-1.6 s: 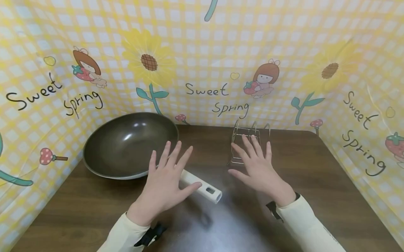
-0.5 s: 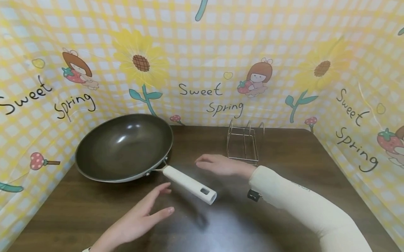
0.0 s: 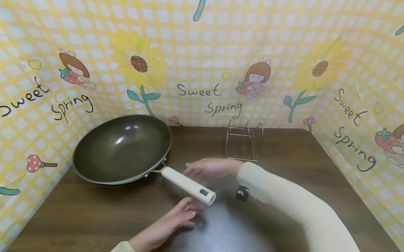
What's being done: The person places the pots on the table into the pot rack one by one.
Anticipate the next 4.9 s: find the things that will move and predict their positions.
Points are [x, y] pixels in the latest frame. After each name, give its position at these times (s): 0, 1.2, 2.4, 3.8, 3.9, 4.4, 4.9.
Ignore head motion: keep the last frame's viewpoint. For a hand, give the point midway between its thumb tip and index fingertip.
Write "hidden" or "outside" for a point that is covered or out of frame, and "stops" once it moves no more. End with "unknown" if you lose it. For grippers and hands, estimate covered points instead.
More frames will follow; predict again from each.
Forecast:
white wok with dark interior: [125, 150] [125, 151] [131, 144] [157, 76] [164, 74] [200, 72] [219, 78]
left hand: [190, 205] [197, 180] [197, 198] [212, 203] [213, 204] [222, 208] [231, 215]
right hand: [179, 169] [165, 177] [166, 181] [182, 164] [184, 163] [198, 165] [209, 164]

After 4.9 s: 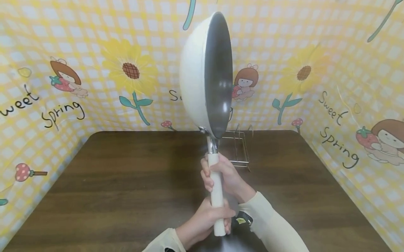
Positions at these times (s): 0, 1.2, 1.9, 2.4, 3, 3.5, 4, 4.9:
white wok with dark interior: [208, 82] [234, 91] [242, 94] [245, 97] [248, 101] [250, 107] [250, 111] [246, 118]
left hand: [224, 214] [235, 205] [244, 205] [248, 207] [248, 208] [248, 210] [249, 214] [245, 217]
right hand: [201, 165] [222, 161] [230, 162] [232, 164] [233, 167] [234, 169] [234, 173] [232, 178]

